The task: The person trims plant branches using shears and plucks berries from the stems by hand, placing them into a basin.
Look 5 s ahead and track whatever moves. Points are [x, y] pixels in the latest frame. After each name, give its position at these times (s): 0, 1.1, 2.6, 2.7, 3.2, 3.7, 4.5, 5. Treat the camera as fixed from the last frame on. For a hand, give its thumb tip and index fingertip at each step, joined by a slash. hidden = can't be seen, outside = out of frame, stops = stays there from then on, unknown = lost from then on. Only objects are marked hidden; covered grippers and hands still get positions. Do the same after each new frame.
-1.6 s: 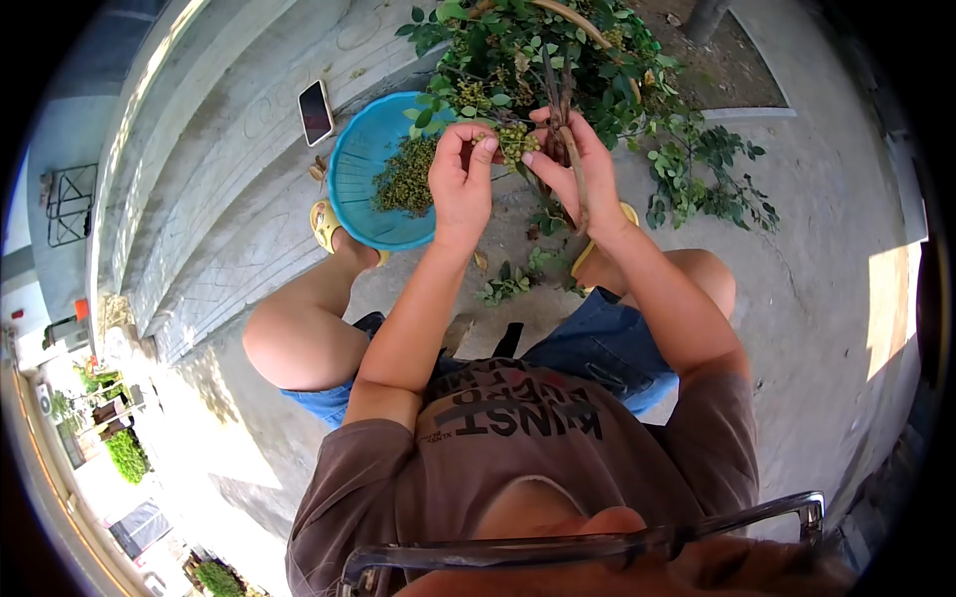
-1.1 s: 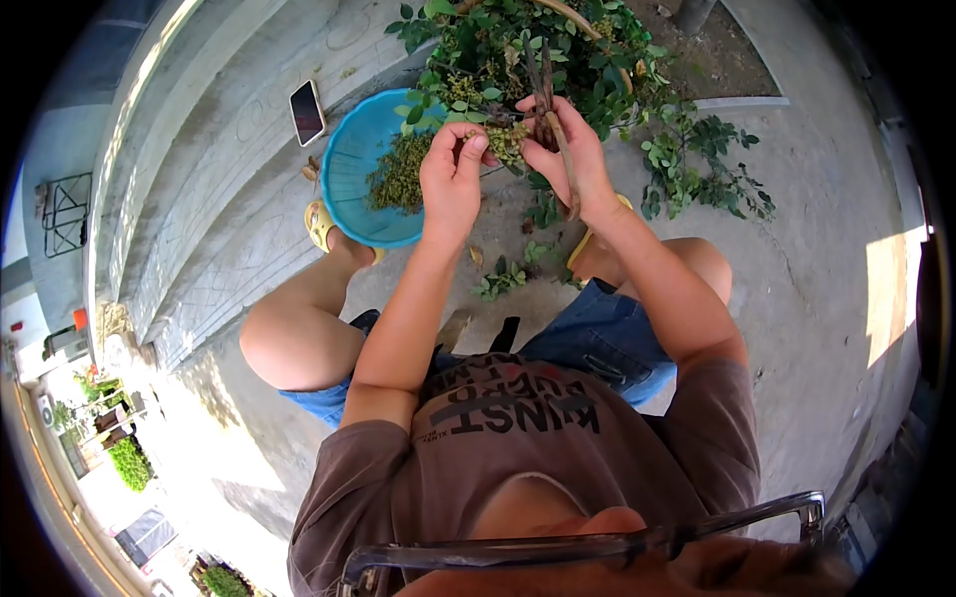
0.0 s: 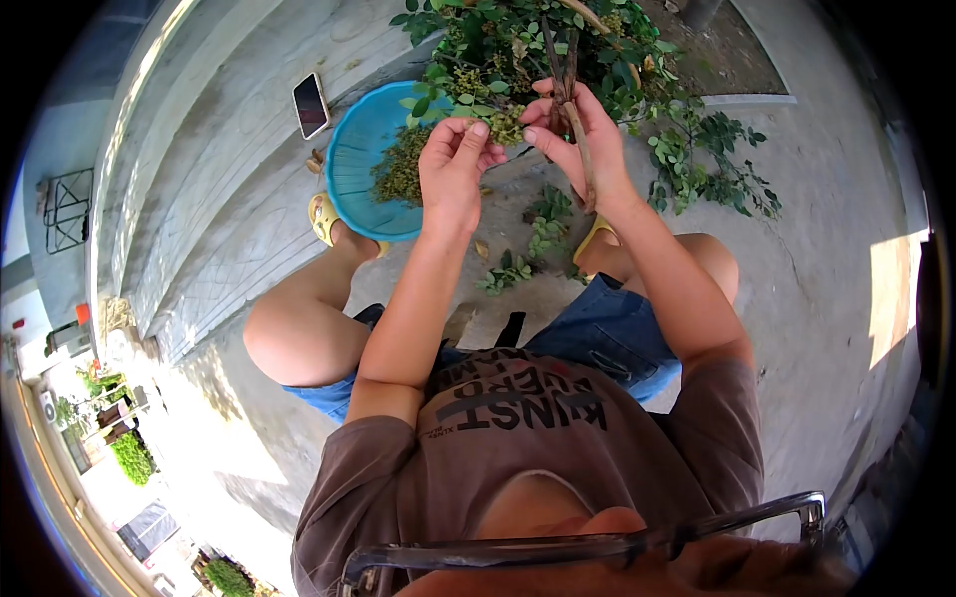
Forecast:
rusty metal shears: [568, 107] [579, 107] [571, 110] [571, 111] [577, 112] [601, 97] [539, 101] [514, 125]
green berry cluster: [505, 127] [546, 117] [522, 113] [522, 113] [502, 116] [481, 115] hidden hidden
left hand: [476, 124]/[477, 128] [510, 175]/[514, 169] [513, 136]/[509, 134] [518, 141]/[512, 136] [492, 130]/[495, 134] [477, 135]/[473, 136] [458, 80]/[459, 68] [456, 73]/[451, 67]
right hand: [526, 134]/[538, 86] [556, 116]/[552, 87] [534, 126]/[548, 93] [533, 130]/[545, 96] [542, 128]/[547, 94] [566, 125]/[566, 78] [529, 85]/[516, 106] [508, 103]/[496, 135]

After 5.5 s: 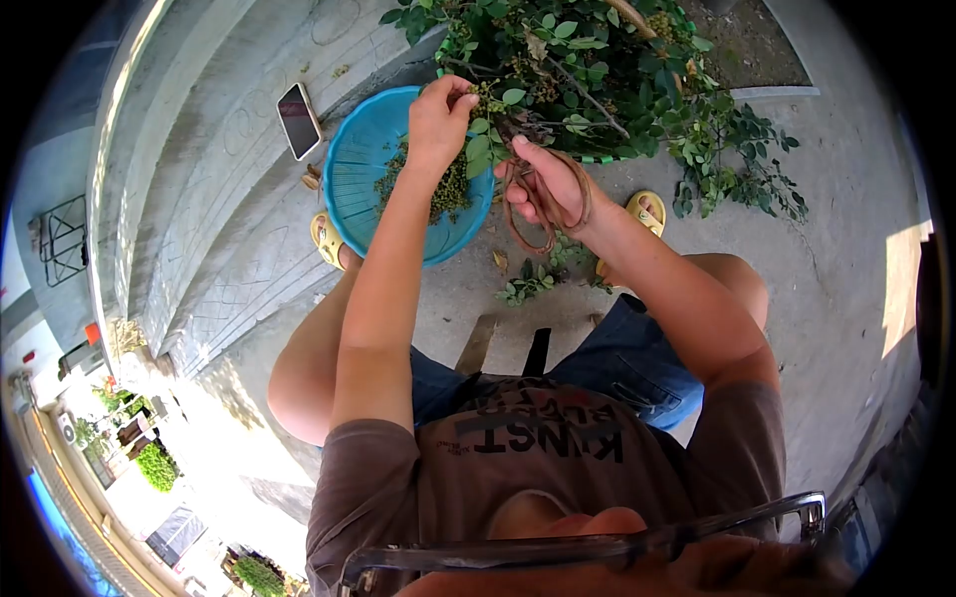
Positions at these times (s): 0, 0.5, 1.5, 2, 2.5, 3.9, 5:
rusty metal shears: [526, 164] [523, 157] [558, 154] [601, 160] [676, 195] [622, 182] [636, 160]
green berry cluster with leaves: [487, 101] [487, 101] [506, 93] [494, 81] [521, 150] [576, 190] [573, 187]
left hand: [471, 96]/[464, 87] [477, 101]/[469, 92] [486, 90]/[482, 82] [469, 78]/[461, 71] [498, 158]/[479, 148] [556, 205]/[559, 163] [572, 203]/[564, 178]
right hand: [518, 137]/[502, 177] [514, 126]/[495, 162] [556, 125]/[532, 159] [597, 140]/[570, 163] [629, 217]/[644, 165] [597, 201]/[606, 145] [601, 199]/[604, 146]

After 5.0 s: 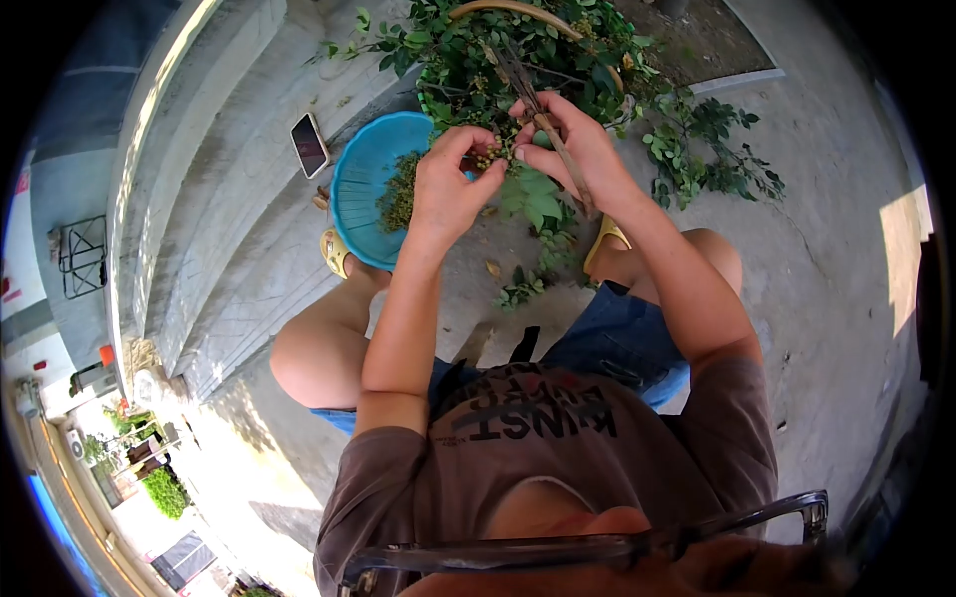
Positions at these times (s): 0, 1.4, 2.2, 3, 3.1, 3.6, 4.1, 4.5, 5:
rusty metal shears: [542, 119] [541, 115] [543, 125] [538, 131] [554, 116] [549, 115] [542, 119] [532, 133] [506, 158]
green berry cluster with leaves: [499, 149] [502, 166] [477, 150] [474, 159] [455, 157] [466, 165] [465, 170] [471, 183] [456, 204]
left hand: [503, 163]/[493, 145] [486, 157]/[489, 151] [477, 148]/[472, 143] [471, 158]/[469, 153] [459, 149]/[463, 145] [453, 144]/[474, 142] [485, 165]/[484, 160] [474, 170]/[478, 167] [456, 189]/[465, 186]
right hand: [521, 154]/[515, 114] [513, 142]/[513, 112] [517, 148]/[521, 108] [527, 151]/[523, 114] [534, 144]/[529, 106] [526, 150]/[521, 115] [523, 155]/[517, 117] [517, 164]/[505, 130] [494, 187]/[480, 156]

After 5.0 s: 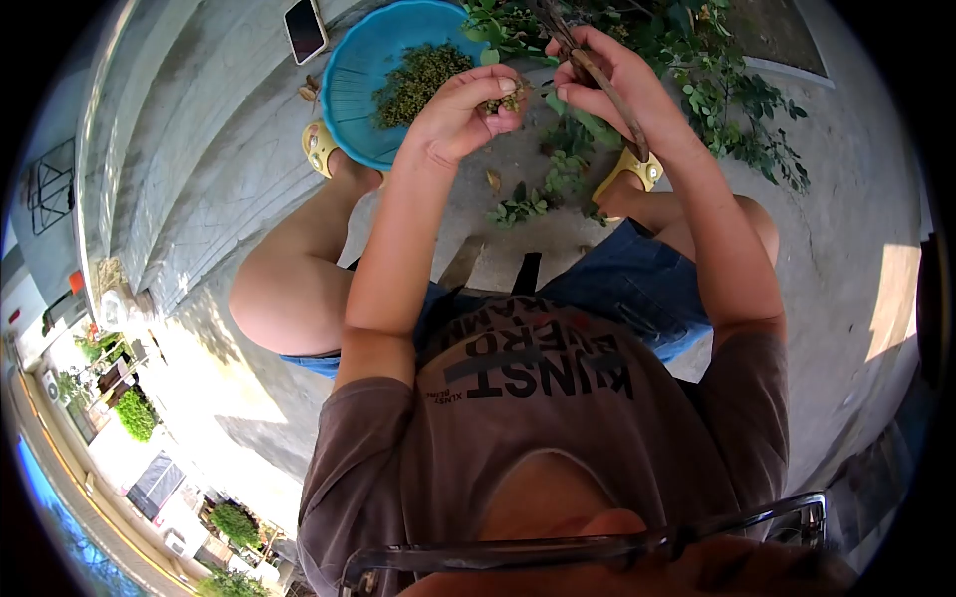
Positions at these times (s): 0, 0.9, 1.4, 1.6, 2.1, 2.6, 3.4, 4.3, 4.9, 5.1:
rusty metal shears: [583, 63] [577, 72] [575, 94] [579, 99] [586, 107] [598, 115] [578, 65] [512, 56] [520, 61] [530, 57]
green berry cluster with leaves: [503, 100] [458, 45] [471, 52] [475, 59] [500, 76] [514, 88] hidden hidden hidden hidden
left hand: [509, 83]/[519, 82] [459, 41]/[461, 36] [475, 45]/[476, 38] [466, 39]/[471, 35] [492, 51]/[494, 49] [507, 62]/[515, 58] [423, 71]/[418, 66] [465, 24]/[466, 25] [469, 36]/[465, 34] [471, 39]/[470, 39]
right hand: [559, 91]/[548, 51] [554, 98]/[567, 53] [552, 119]/[564, 92] [556, 117]/[568, 86] [559, 121]/[574, 78] [570, 126]/[587, 83] [554, 72]/[553, 65] [488, 49]/[503, 69] [493, 53]/[512, 75] [503, 48]/[519, 69]

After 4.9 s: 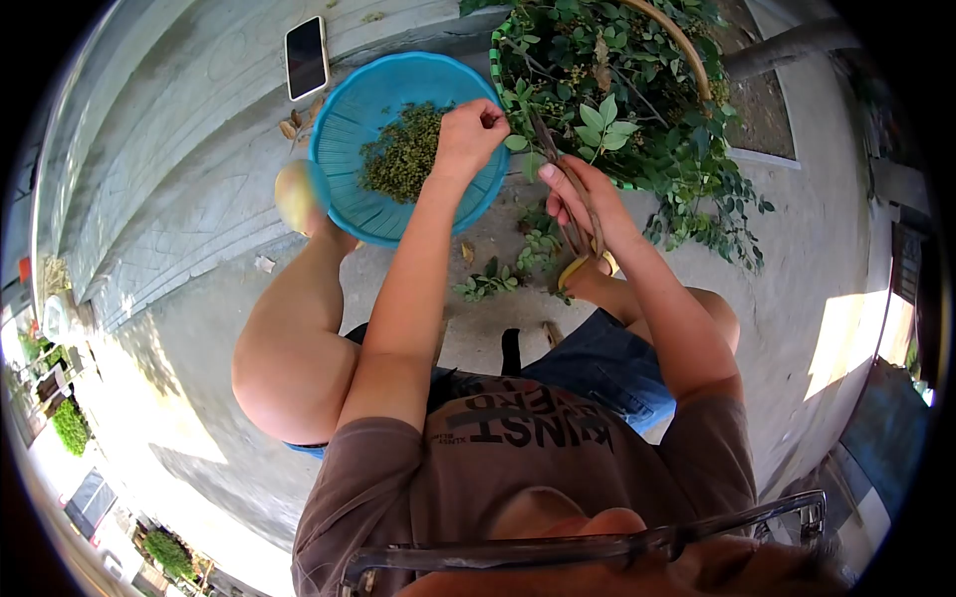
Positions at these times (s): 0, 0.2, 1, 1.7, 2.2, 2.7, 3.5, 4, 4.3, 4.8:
rusty metal shears: [563, 176] [571, 172] [587, 170] [597, 160] [608, 178] [644, 202] [622, 251] [612, 245] [615, 245] [615, 260]
small green berry cluster: [494, 119] [491, 123] [460, 143] [472, 121] hidden hidden hidden hidden hidden hidden
long leafy branch with berries: hidden hidden [524, 114] [524, 114] [530, 114] [587, 132] [610, 186] [609, 176] [610, 173] [621, 187]
left hand: [504, 124]/[497, 119] [504, 128]/[500, 125] [456, 129]/[462, 124] [495, 121]/[490, 122] [505, 105]/[502, 109] [536, 126]/[539, 117] [563, 220]/[565, 213] [569, 230]/[575, 223] [572, 231]/[579, 224] [578, 242]/[577, 233]
right hand: [543, 165]/[547, 186] [551, 160]/[554, 179] [576, 155]/[562, 169] [591, 147]/[576, 164] [611, 155]/[583, 176] [657, 185]/[621, 192] [630, 234]/[601, 254] [617, 217]/[588, 245] [622, 218]/[589, 246] [625, 232]/[593, 258]

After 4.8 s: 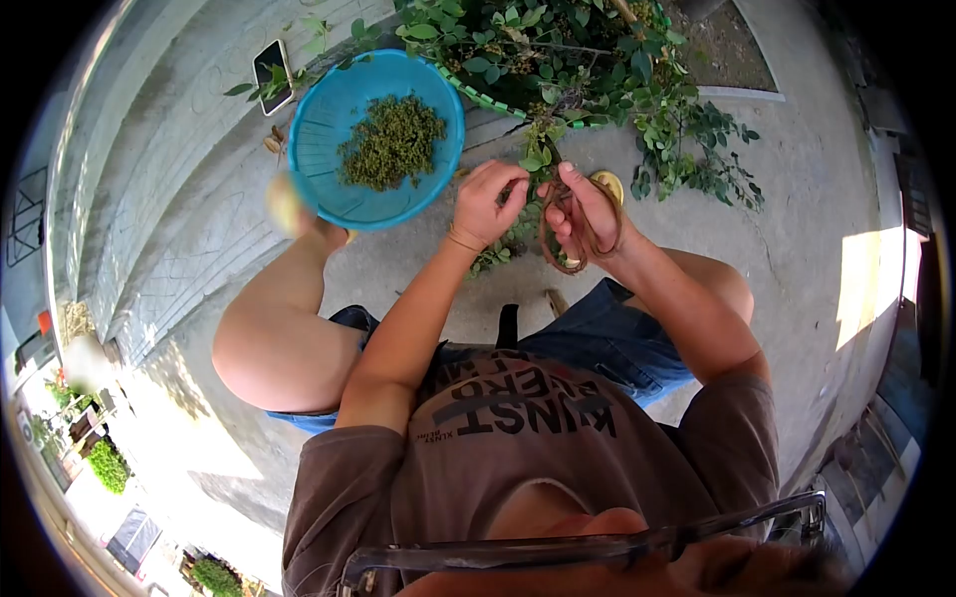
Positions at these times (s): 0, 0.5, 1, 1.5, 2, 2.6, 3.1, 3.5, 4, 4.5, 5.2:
rusty metal shears: [565, 191] [565, 188] [565, 186] [566, 187] [564, 185] [571, 184] [570, 184] [573, 183] [574, 184] [575, 181] [580, 160]
long leafy branch with berries: [547, 116] [569, 99] stops
small green berry sprig: hidden hidden hidden hidden hidden hidden [542, 126] [542, 127] [545, 128] [548, 129] [518, 116]
left hand: [525, 182]/[521, 173] [517, 151]/[516, 138] [542, 145]/[537, 116] [547, 131]/[543, 124] [537, 122]/[535, 124] [516, 124]/[515, 120] [535, 140]/[529, 136] [536, 138]/[533, 137] [539, 140]/[537, 137] [544, 145]/[542, 142] [511, 124]/[509, 122]

